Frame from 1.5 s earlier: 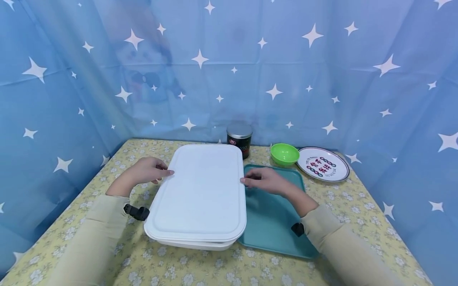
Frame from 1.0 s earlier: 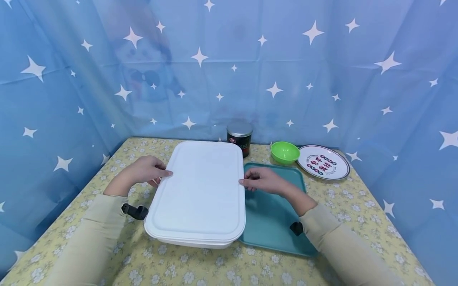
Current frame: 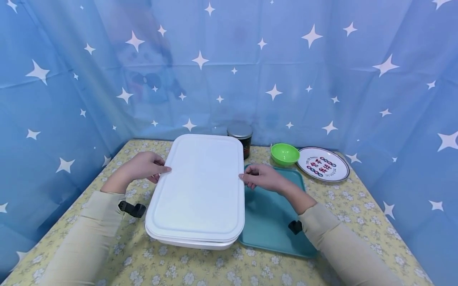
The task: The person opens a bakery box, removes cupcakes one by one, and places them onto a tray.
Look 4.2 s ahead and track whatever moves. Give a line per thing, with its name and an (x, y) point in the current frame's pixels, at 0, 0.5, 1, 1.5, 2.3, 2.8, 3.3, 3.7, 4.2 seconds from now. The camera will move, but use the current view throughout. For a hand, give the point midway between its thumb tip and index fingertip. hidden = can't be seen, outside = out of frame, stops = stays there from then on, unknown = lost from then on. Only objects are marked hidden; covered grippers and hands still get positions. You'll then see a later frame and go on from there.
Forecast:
white box lid: (201, 184) (193, 180) (183, 175) (167, 174) (145, 166) (132, 166) (123, 170) (118, 173) (122, 187)
left hand: (174, 171) (166, 169) (156, 165) (140, 164) (116, 157) (102, 155) (93, 162) (87, 165) (97, 182)
right hand: (247, 179) (239, 175) (230, 170) (214, 169) (191, 163) (178, 164) (168, 164) (165, 165) (165, 166)

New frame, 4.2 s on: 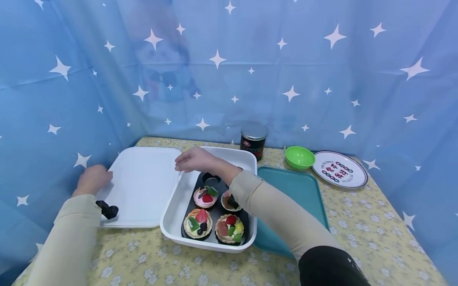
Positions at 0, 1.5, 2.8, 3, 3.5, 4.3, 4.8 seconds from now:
left hand: (113, 179) (148, 154) (191, 168) (192, 170) stops
right hand: (180, 166) (201, 147) (240, 172) (240, 175) stops

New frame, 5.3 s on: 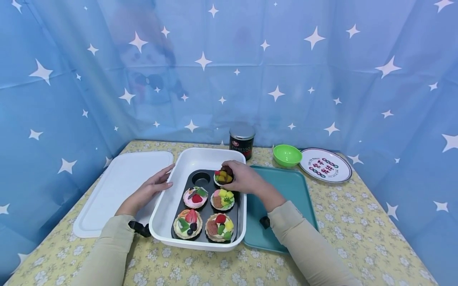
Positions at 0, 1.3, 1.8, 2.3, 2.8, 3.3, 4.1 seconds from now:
cupcake with orange and brown toppings: (224, 176) (237, 165) (247, 161) (264, 161) (262, 166) stops
right hand: (227, 176) (239, 165) (250, 160) (267, 160) (265, 166) stops

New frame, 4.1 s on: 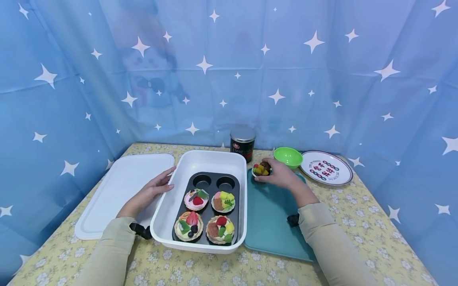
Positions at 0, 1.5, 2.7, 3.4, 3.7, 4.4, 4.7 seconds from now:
cupcake with yellow and green fruit: (223, 202) (223, 202) (222, 203) (221, 202) (221, 202) (223, 194) (228, 188)
right hand: (265, 169) (228, 201) (226, 203) (226, 203) (226, 203) (229, 196) (234, 191)

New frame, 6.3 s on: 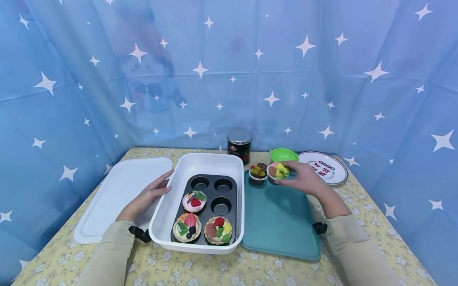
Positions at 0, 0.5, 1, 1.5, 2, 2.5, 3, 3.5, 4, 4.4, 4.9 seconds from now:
right hand: (283, 173) (291, 175) (289, 180) (289, 178) (289, 178) (290, 174) (263, 169) (213, 189) (195, 201) stops

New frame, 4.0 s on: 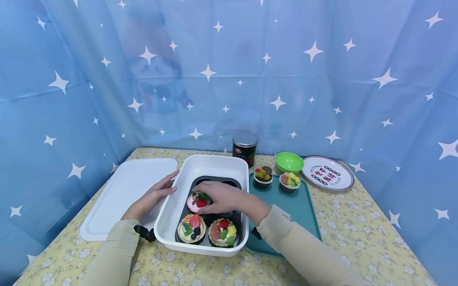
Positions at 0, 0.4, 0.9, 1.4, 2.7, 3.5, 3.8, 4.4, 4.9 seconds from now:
pink frosted strawberry cupcake: (199, 202) (199, 202) (199, 202) (199, 202) (198, 201) (208, 194) (216, 192) (237, 183) (252, 180)
right hand: (200, 201) (200, 202) (202, 203) (202, 203) (200, 203) (209, 195) (217, 193) (238, 183) (253, 180)

